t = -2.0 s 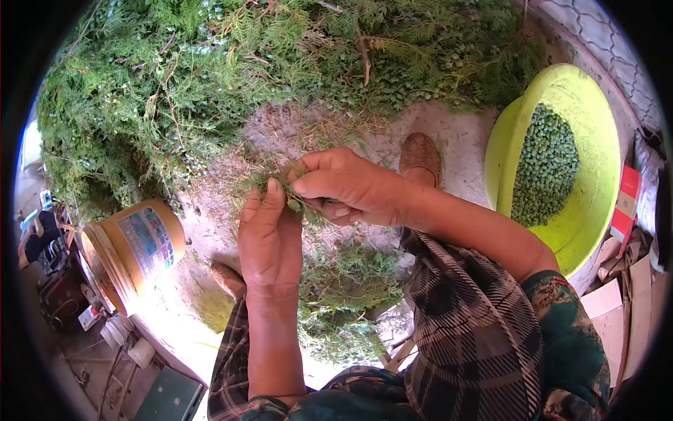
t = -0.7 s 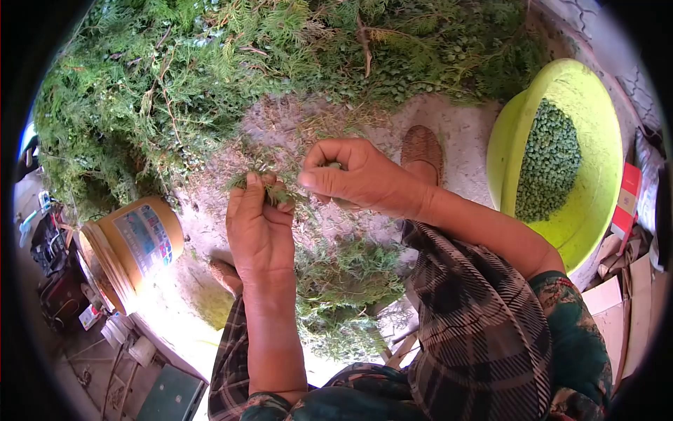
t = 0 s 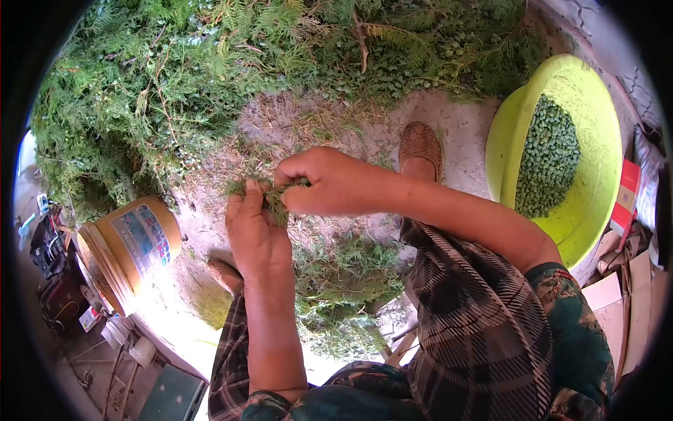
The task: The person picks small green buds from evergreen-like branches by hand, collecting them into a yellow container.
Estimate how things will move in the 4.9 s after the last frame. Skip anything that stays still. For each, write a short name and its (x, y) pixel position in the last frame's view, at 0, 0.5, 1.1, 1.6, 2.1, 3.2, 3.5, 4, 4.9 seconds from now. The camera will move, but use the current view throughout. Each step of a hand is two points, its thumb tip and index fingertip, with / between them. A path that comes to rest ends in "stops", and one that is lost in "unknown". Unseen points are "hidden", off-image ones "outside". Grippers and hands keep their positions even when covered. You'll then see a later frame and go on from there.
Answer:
handful of small green buds: (300, 182) (342, 111) (312, 120) (314, 143) (347, 144) (328, 152) (340, 140) (347, 139) hidden
left hand: (242, 181)/(248, 185) (287, 202)/(286, 190) (303, 151)/(291, 130) (276, 140)/(270, 133) (284, 238)/(293, 222) (300, 127)/(304, 122) (275, 126)/(282, 122) (283, 142)/(288, 146) (365, 238)/(364, 232)
right hand: (292, 199)/(285, 194) (349, 77)/(305, 88) (304, 107)/(274, 94) (313, 97)/(284, 112) (341, 107)/(315, 115) (323, 120)/(308, 132) (319, 150)/(313, 156) (332, 149)/(324, 156) (435, 200)/(434, 201)

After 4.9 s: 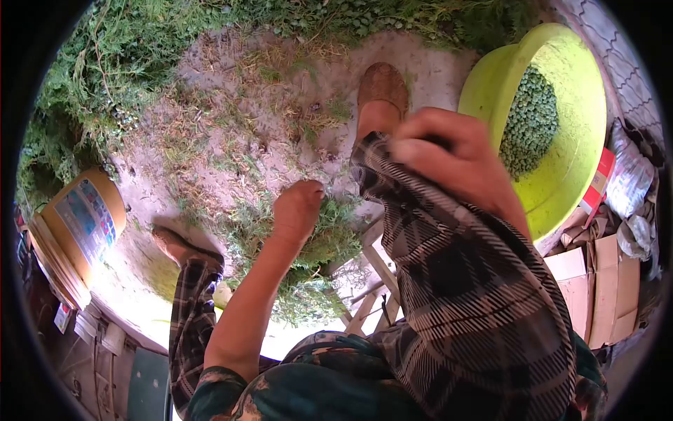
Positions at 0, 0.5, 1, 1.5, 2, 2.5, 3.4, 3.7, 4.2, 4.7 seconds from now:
handful of small green buds: hidden hidden (288, 123) (288, 127) (287, 131) (287, 135) (183, 83) (189, 81) (162, 100) outside
tiny leafy twig with buds: hidden hidden hidden hidden hidden (148, 125) (159, 79) (164, 64) (140, 67) hidden
left hand: (318, 192)/(316, 186) (301, 174)/(297, 175) (208, 111)/(202, 107) (160, 125)/(160, 124) (143, 117)/(128, 113) (138, 128)/(138, 115) unknown
right hand: (412, 144)/(408, 146) (290, 110)/(297, 123) (263, 102)/(272, 125) (267, 119)/(265, 141) (254, 129)/(269, 148) (260, 119)/(273, 134) (188, 33)/(147, 67) (188, 30)/(143, 66) (157, 49)/(137, 91) unknown

